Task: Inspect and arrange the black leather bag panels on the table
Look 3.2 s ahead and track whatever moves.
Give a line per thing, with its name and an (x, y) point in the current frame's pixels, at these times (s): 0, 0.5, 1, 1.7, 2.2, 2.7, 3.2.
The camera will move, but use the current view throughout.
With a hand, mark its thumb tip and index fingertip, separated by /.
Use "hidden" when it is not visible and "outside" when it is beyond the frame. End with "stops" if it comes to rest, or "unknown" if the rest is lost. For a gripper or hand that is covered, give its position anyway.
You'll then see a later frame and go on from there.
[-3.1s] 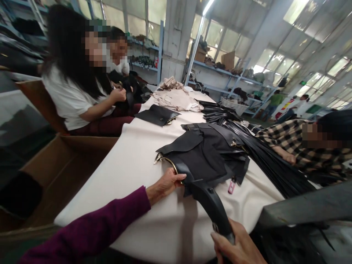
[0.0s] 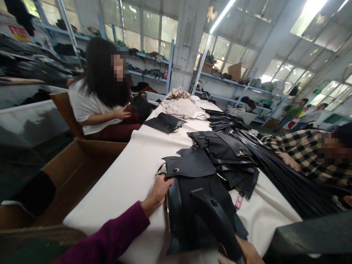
black curved handheld heat tool: hidden hidden (234, 199) (226, 190) (280, 216) (288, 263) (277, 236)
black leather bag panel with gold zipper: (195, 192) (193, 199) (199, 207) (192, 207) (202, 195) (191, 199) (191, 198)
left hand: (178, 178)/(177, 180) (197, 179)/(200, 176) (204, 174)/(209, 171) (200, 180)/(211, 172) (194, 160)/(198, 154) (217, 215)/(221, 200) (218, 215)/(220, 198)

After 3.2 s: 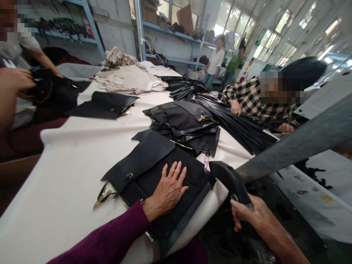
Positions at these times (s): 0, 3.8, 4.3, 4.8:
black curved handheld heat tool: (232, 183) hidden hidden (183, 224)
black leather bag panel with gold zipper: (157, 183) (119, 192) (128, 177) (128, 175)
left hand: (187, 185)/(187, 169) (80, 177)/(97, 163) (137, 203)/(147, 189) (138, 208)/(149, 196)

